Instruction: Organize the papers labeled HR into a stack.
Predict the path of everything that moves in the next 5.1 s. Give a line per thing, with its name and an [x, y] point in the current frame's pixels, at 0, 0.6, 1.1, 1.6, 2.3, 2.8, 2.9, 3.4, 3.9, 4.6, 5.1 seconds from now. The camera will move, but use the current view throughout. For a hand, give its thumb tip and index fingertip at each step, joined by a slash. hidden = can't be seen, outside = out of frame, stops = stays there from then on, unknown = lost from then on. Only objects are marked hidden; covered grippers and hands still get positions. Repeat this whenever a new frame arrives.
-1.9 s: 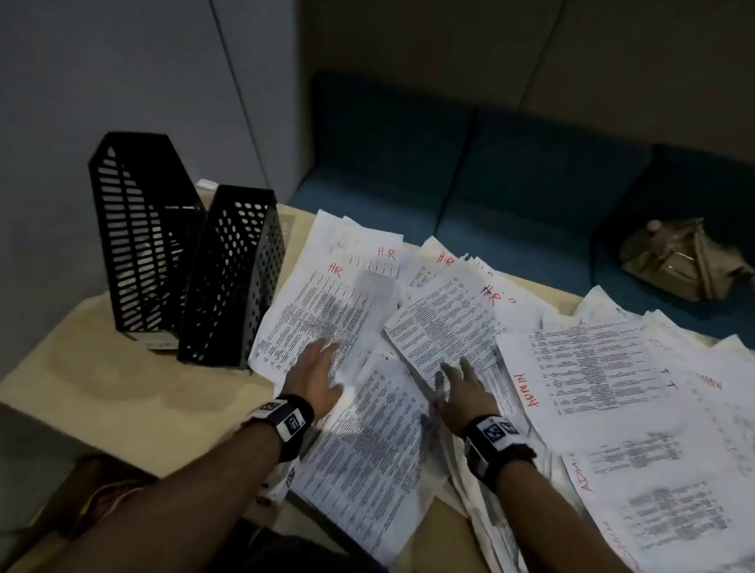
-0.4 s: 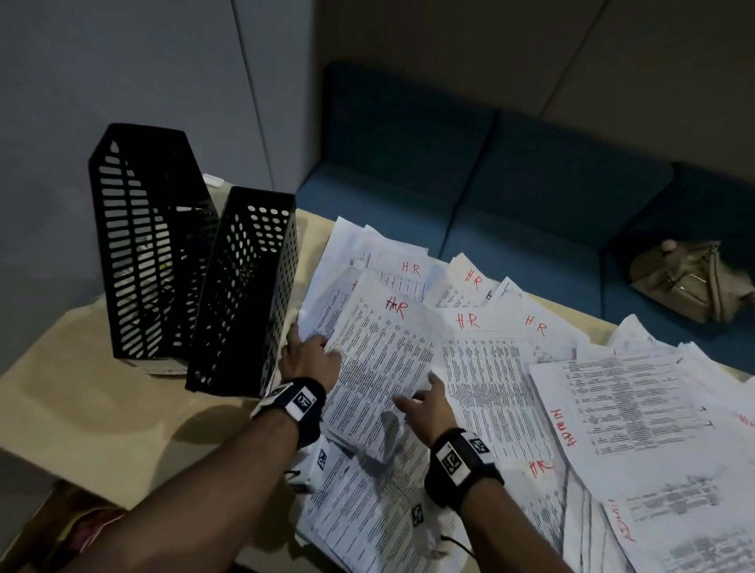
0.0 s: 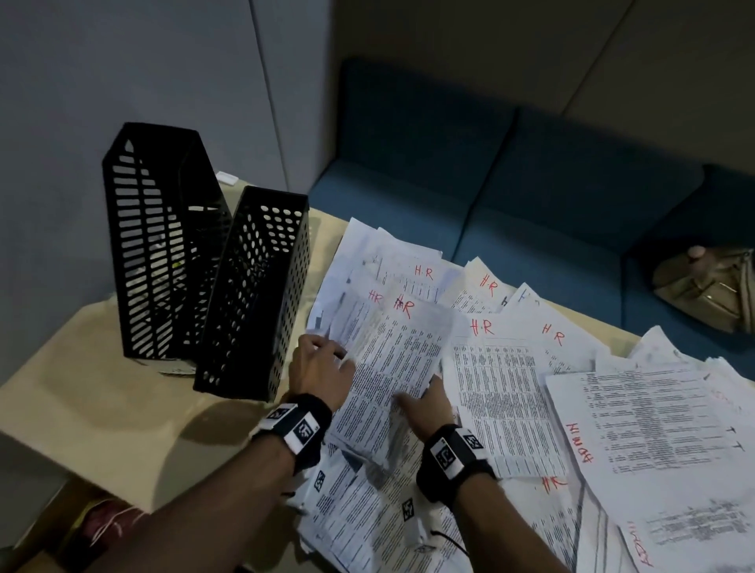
stack of HR papers: [387, 372] [404, 379] [394, 459] [368, 509] [358, 496] [341, 474] [340, 471] [305, 462] [360, 437] [367, 467] [352, 467]
densely printed HR sheets: [377, 520] [377, 520] [377, 520] [377, 520] [377, 520] [396, 385] [401, 370] [389, 464] [361, 436] hidden hidden
printed sheets marked HR in red: hidden hidden [371, 383] [371, 383] [371, 383] [371, 383] [371, 383] [371, 383] [371, 383] [371, 383] [336, 363]
left hand: [350, 356]/[343, 356] [371, 364]/[364, 336] [368, 430]/[366, 395] [360, 456]/[340, 399] [325, 431]/[330, 407] [296, 412]/[300, 392] [291, 411]/[296, 396] [324, 396]/[326, 400] [331, 383]/[325, 373] [354, 416]/[346, 398] [308, 419]/[306, 407]
right hand: [395, 393]/[410, 381] [450, 397]/[461, 363] [464, 394]/[503, 366] [435, 410]/[430, 410] [431, 417]/[420, 369] [419, 350]/[422, 341] [435, 317]/[444, 308] [369, 351]/[396, 349] [426, 348]/[450, 339] [417, 364]/[422, 355] [422, 404]/[411, 398]

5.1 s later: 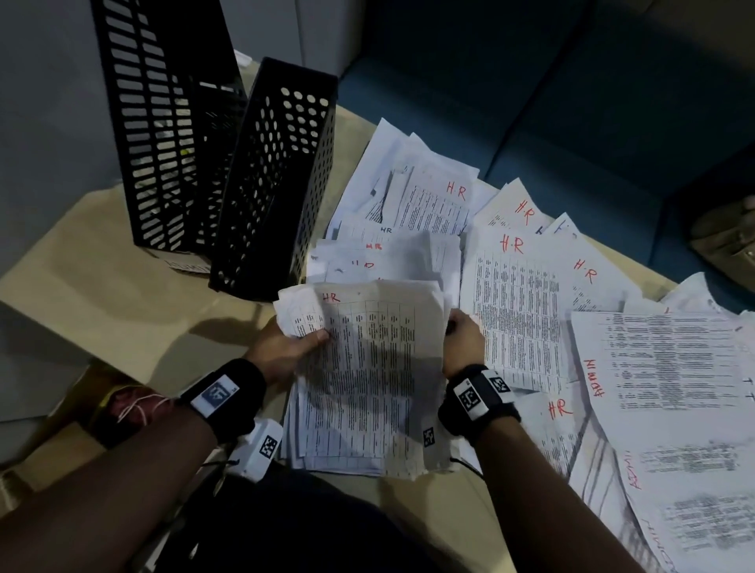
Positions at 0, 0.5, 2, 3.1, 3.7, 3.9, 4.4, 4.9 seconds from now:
stack of HR papers: [368, 378] [366, 376] [364, 390] [359, 401] [362, 401] [368, 399] [359, 396] [361, 383]
printed sheets marked HR in red: [377, 262] [379, 251] [368, 376] hidden hidden hidden hidden hidden
printed sheet marked HR in black: [395, 234] [395, 234] [395, 234] [395, 234] [395, 234] [395, 234] [389, 263] [596, 149]
left hand: [327, 329]/[324, 318] [327, 330]/[325, 317] [350, 327]/[350, 288] [354, 291]/[353, 286] [369, 319]/[353, 268] [367, 322]/[354, 292] [345, 316]/[340, 297] [347, 303]/[339, 296]
right hand: [443, 327]/[432, 320] [445, 297]/[437, 296] [404, 314]/[418, 280] [442, 312]/[456, 299] [437, 311]/[439, 321] [441, 293]/[431, 307] [429, 303]/[437, 299] [713, 208]/[722, 198]

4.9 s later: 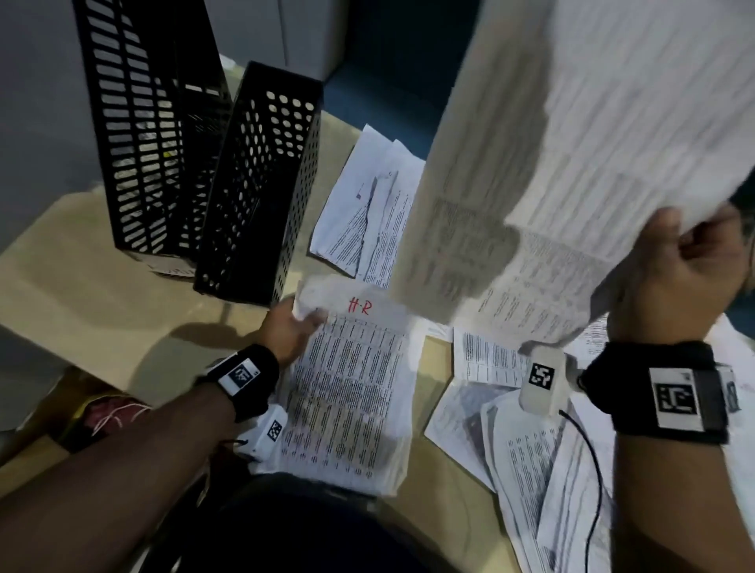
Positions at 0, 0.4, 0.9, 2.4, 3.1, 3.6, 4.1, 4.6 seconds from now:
stack of HR papers: [348, 384] [365, 380] [364, 385] [358, 394] [356, 390] [358, 386] [358, 386] [354, 414]
printed sheet marked HR in black: [566, 154] [384, 361] [365, 382] hidden hidden hidden hidden hidden
printed sheets marked HR in red: [500, 309] [500, 309] [500, 309] [452, 308] [471, 339] [477, 342] [486, 316] [415, 304]
left hand: [334, 304]/[326, 298] [335, 280]/[340, 300] [343, 323]/[355, 278] [325, 334]/[328, 317] [319, 336]/[323, 323] [323, 331]/[321, 322] [319, 331]/[323, 321] [320, 334]/[323, 328]
right hand: [672, 210]/[679, 200] [444, 345]/[445, 340] [414, 298]/[432, 274] [460, 343]/[487, 316] [510, 363]/[520, 359] [520, 356]/[530, 348] [514, 316]/[521, 314] [471, 326]/[475, 296]

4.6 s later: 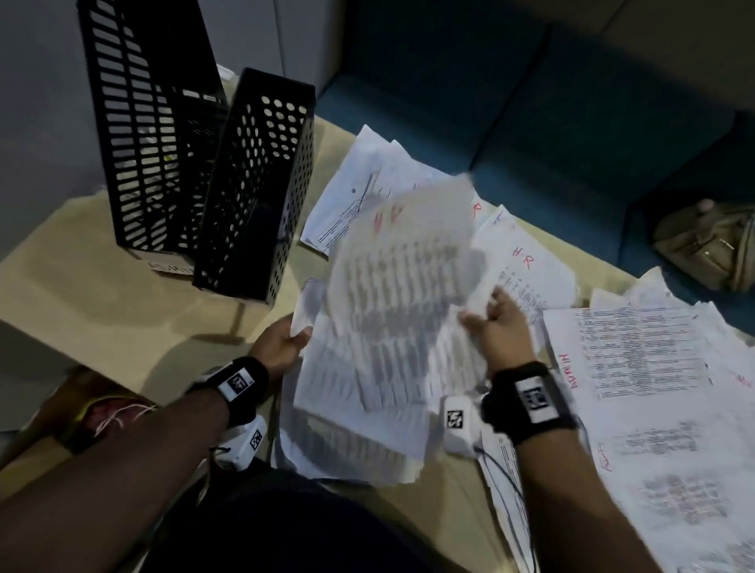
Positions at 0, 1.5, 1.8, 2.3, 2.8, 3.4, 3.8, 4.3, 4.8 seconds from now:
stack of HR papers: [348, 408] [358, 375] [361, 376] [351, 374] [352, 372] [347, 404] [358, 379] [365, 384] [371, 390]
printed sheets marked HR in red: [403, 295] [361, 368] hidden hidden hidden hidden hidden hidden hidden
printed sheets marked HR in red: [531, 269] [531, 269] [531, 269] [503, 286] [494, 275] [380, 333] [372, 349] [365, 365] [372, 369]
left hand: [314, 329]/[318, 324] [337, 330]/[322, 301] [341, 327]/[328, 311] [324, 310]/[319, 315] [323, 306]/[316, 318] [320, 298]/[307, 306] [325, 342]/[328, 310] [331, 332]/[329, 300] [350, 349]/[348, 319]
right hand: [460, 318]/[463, 288] [409, 353]/[413, 308] [427, 329]/[430, 322] [477, 336]/[530, 346] [507, 319]/[528, 320] [414, 358]/[428, 344] [419, 293]/[449, 260] [420, 321]/[437, 291] [434, 299]/[431, 305]

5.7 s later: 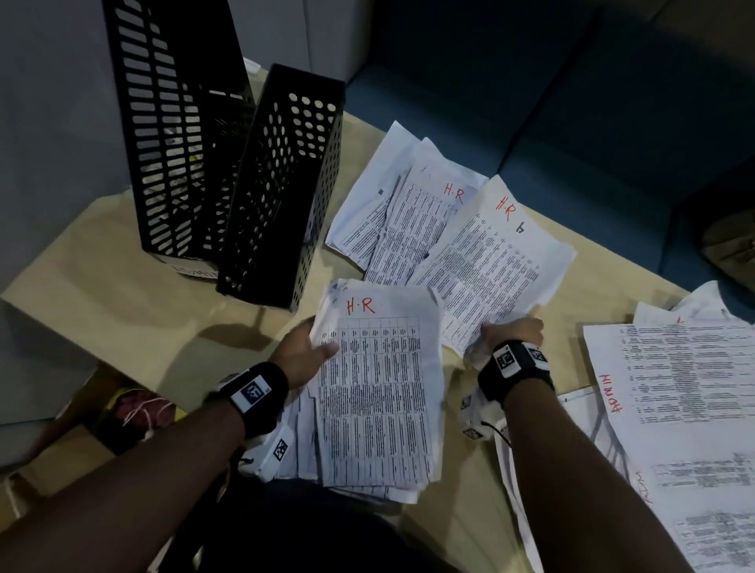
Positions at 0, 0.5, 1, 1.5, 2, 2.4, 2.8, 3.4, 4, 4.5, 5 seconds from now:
stack of HR papers: [375, 390] [375, 386] [378, 401] [380, 404] [379, 396] [365, 392] [387, 378] [386, 404] [390, 401] [383, 400] [364, 388]
printed sheets marked HR b: [493, 266] [549, 242] [391, 342] [381, 400] [377, 393] [363, 388] [385, 375] hidden hidden hidden hidden
printed sheets marked HR in red: [421, 219] [421, 219] [421, 219] [421, 219] [421, 219] [422, 232] [529, 221] [423, 348] [407, 411] [369, 381] [321, 346]
printed sheets marked HR in red: [372, 195] [372, 195] [372, 195] [372, 195] [372, 195] [372, 195] [372, 195] [372, 195] [372, 195] [372, 195] [391, 194]
left hand: [338, 339]/[333, 321] [338, 337]/[330, 322] [346, 333]/[341, 311] [365, 355]/[353, 325] [360, 347]/[354, 328] [340, 348]/[330, 325] [353, 330]/[341, 316] [340, 292]/[340, 293] [362, 352]/[364, 327] [366, 344]/[366, 327] [320, 335]/[316, 306]
right hand: [483, 322]/[524, 328] [560, 300]/[568, 300] [439, 339]/[484, 318] [401, 314]/[408, 286] [451, 274]/[458, 280] [456, 300]/[479, 287] [561, 290]/[570, 293] [455, 362]/[470, 340] [402, 304]/[412, 264] [393, 271]/[398, 259] [424, 255]/[460, 239]

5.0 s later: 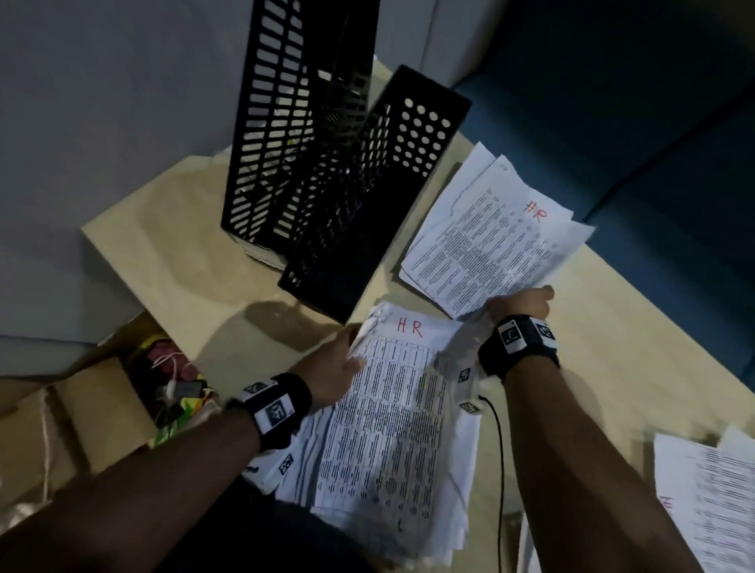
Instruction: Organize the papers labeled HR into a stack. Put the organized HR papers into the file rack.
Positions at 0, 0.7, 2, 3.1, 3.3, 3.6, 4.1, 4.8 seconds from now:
stack of HR papers: [395, 425] [392, 428] [434, 445] [571, 393] [560, 391] [549, 363] [495, 324] [380, 95]
printed sheets marked HR in red: [395, 419] [409, 447] hidden hidden hidden hidden hidden hidden
printed sheets marked HR in red: [490, 236] [557, 404] [488, 553] hidden hidden hidden hidden hidden
left hand: [365, 354]/[368, 322] [392, 353]/[387, 333] [421, 401]/[416, 374] [482, 360]/[534, 368] [482, 371]/[512, 359] [451, 347]/[469, 319] [394, 327]/[405, 320] [289, 167]/[288, 120]
right hand: [493, 300]/[537, 293] [541, 415]/[554, 411] [508, 410]/[521, 400] [657, 362]/[725, 340] [658, 351]/[703, 335] [542, 361]/[563, 362] [556, 296]/[578, 275] [339, 203]/[336, 192]

